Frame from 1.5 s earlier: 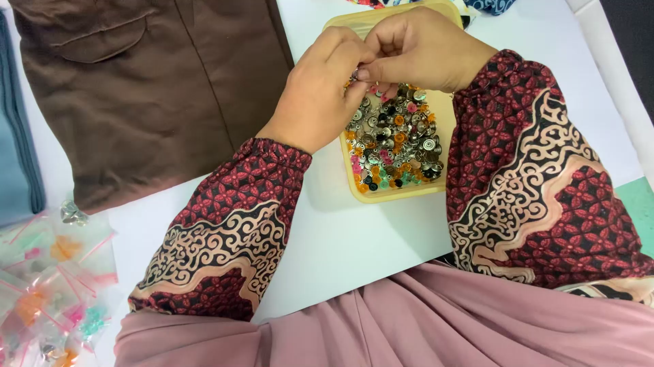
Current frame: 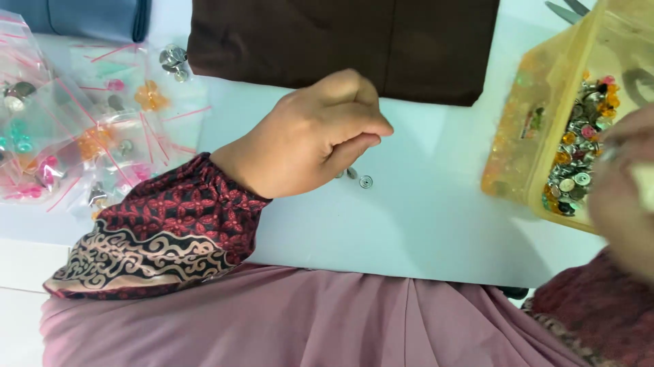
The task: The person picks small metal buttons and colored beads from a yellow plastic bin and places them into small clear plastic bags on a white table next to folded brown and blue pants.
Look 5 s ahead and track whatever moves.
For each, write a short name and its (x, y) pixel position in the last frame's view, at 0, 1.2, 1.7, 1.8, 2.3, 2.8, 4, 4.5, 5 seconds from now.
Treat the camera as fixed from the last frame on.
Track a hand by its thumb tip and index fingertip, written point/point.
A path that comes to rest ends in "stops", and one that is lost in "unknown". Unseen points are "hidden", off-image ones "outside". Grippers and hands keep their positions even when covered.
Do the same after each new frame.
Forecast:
left hand: (379, 124)/(388, 125) (328, 141)/(349, 141) (337, 163)/(348, 158) (335, 164)/(346, 159) (353, 181)/(357, 165) (627, 135)/outside (613, 83)/outside (607, 90)/outside (611, 88)/(651, 86)

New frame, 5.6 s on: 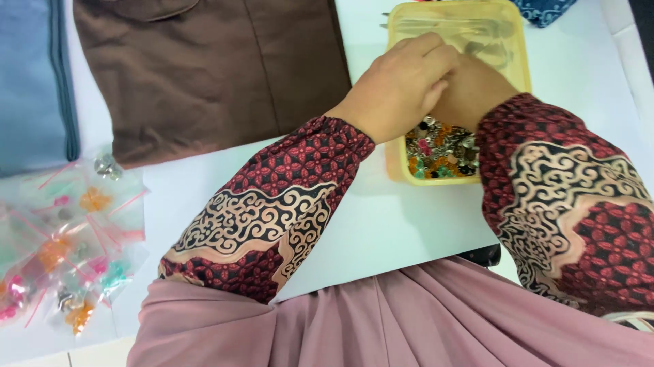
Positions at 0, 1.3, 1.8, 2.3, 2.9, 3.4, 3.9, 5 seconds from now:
silver metal button: hidden (283, 172) (277, 183) stops
silver metal button: hidden hidden hidden hidden hidden (268, 191) (270, 191) (246, 200)
left hand: (436, 81)/(444, 77) (268, 178)/(263, 173) (265, 188)/(266, 177) (266, 191)/(272, 183) (259, 190)/(276, 182) (258, 188)/(274, 180) (259, 187)/(276, 180) (224, 257)/(227, 263)
right hand: (445, 88)/(436, 77) (287, 164)/(285, 166) (293, 168)/(290, 170) (296, 172)/(288, 171) (296, 170)/(282, 172) (295, 170)/(284, 172) (297, 168)/(284, 173) (287, 174)/(272, 175)

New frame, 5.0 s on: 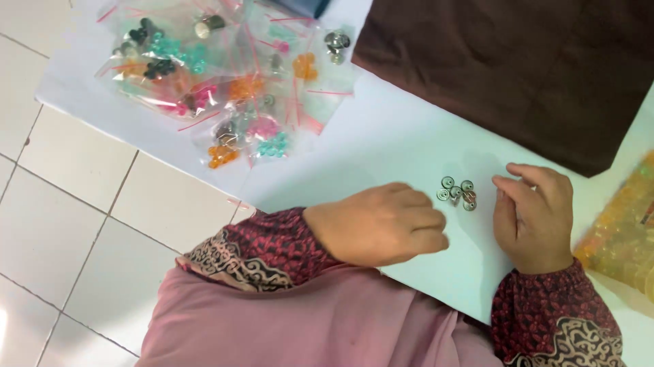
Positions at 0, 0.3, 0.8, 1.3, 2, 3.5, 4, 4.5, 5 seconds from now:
small clear zip bag: hidden hidden (300, 129) (306, 163) (495, 107) (527, 98) (527, 95) (516, 107) (516, 115)
left hand: (431, 227)/(431, 234) (316, 198)/(321, 197) (264, 146)/(268, 153) (273, 151)/(275, 149) (490, 102)/(495, 92) (512, 139)/(514, 136) (500, 133)/(501, 138) (501, 148)/(494, 149) (494, 98)/(507, 76)
right hand: (505, 189)/(493, 179) (389, 209)/(379, 203) (305, 162)/(301, 140) (318, 184)/(321, 172) (518, 142)/(519, 137) (520, 138)/(523, 137) (518, 139)/(517, 135) (517, 136)/(520, 133) (524, 141)/(523, 139)

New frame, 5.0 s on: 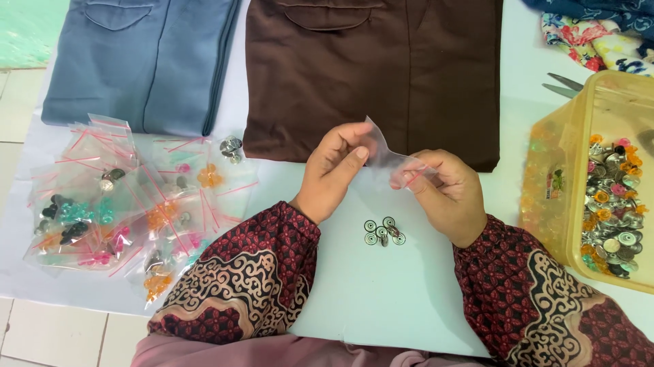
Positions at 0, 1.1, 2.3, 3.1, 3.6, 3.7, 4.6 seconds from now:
small clear zip bag: (388, 156) (396, 167) (377, 165) (374, 151) (387, 169) (392, 182) (371, 153)
silver metal button: (393, 231) (393, 231) (393, 231) (392, 224) (411, 177) (405, 174) hidden
silver metal button: (400, 239) (400, 239) (400, 239) (400, 239) (400, 239) (400, 239) (412, 220)
left hand: (365, 150)/(367, 128) (401, 194)/(413, 148) (394, 179)/(386, 139) (392, 172)/(375, 132) (403, 191)/(392, 147) (409, 204)/(402, 156) (390, 173)/(376, 131)
right hand: (404, 175)/(403, 173) (399, 173)/(404, 177) (401, 171)/(400, 161) (395, 236)/(392, 223) (418, 178)/(415, 182) (418, 176)/(416, 177) (416, 225)/(409, 225)

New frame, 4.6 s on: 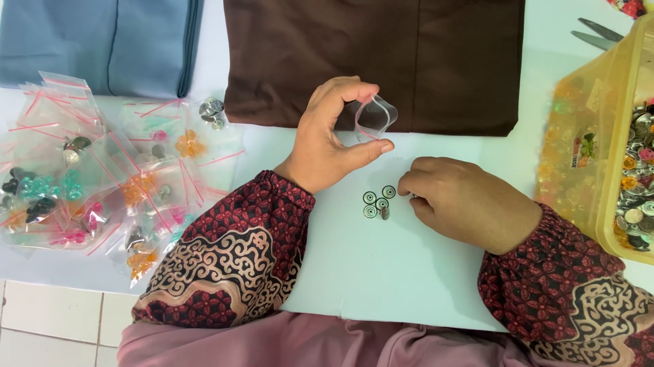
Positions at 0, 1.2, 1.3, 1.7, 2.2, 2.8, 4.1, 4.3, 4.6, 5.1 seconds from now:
small clear zip bag: (368, 120) (329, 201) (289, 154) (292, 118) (383, 150) (259, 44) (405, 166) (399, 159) (263, 43) (289, 58)
silver metal button: (388, 192) hidden hidden hidden (519, 177) hidden hidden hidden hidden hidden
silver metal button: (370, 211) (370, 211) (370, 211) (370, 211) (370, 211) (370, 211) (453, 167) hidden hidden hidden
left hand: (390, 144)/(374, 94) (303, 273)/(370, 139) (277, 202)/(348, 94) (263, 144)/(342, 37) (382, 204)/(419, 122) (243, 37)/outside (395, 216)/(438, 140) (389, 200)/(426, 123) (238, 31)/outside (255, 51)/outside
right hand: (416, 200)/(408, 200) (390, 205)/(360, 191) (390, 203)/(362, 198) (382, 205)/(371, 202) (514, 207)/(520, 215) (380, 209)/(380, 192) (443, 176)/(464, 161) (439, 174)/(458, 138) (376, 221)/(375, 198) (381, 208)/(387, 214)

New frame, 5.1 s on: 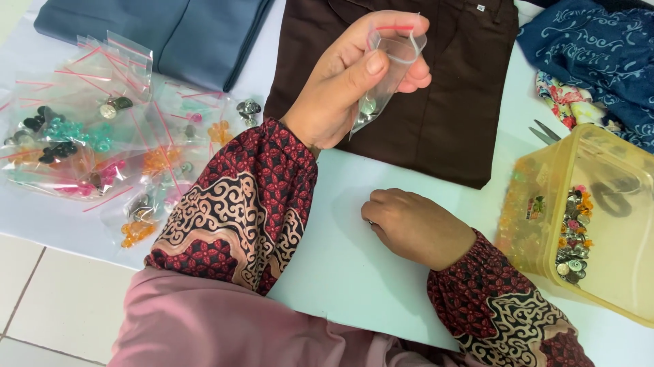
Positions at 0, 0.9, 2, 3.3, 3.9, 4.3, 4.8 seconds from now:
small clear zip bag: (386, 73) (447, 148) (395, 88) (425, 179) (399, 126) (389, 173) (395, 176)
silver metal button: (368, 219) (515, 172) hidden hidden hidden hidden hidden
silver metal button: (383, 231) (383, 231) hidden (445, 177) hidden hidden hidden
silver metal button: (377, 225) (377, 225) (377, 225) (377, 225) (373, 230) (384, 226) (399, 221)
left hand: (383, 60)/(421, 27) (444, 162)/(469, 138) (398, 75)/(427, 55) (433, 204)/(465, 178) (397, 121)/(435, 98) (402, 186)/(411, 157) (405, 197)/(411, 163)
right hand: (378, 222)/(381, 228) (520, 176)/(513, 184) (387, 230)/(388, 237) (463, 174)/(461, 190) (374, 236)/(375, 229) (386, 236)/(379, 232) (409, 221)/(402, 227)

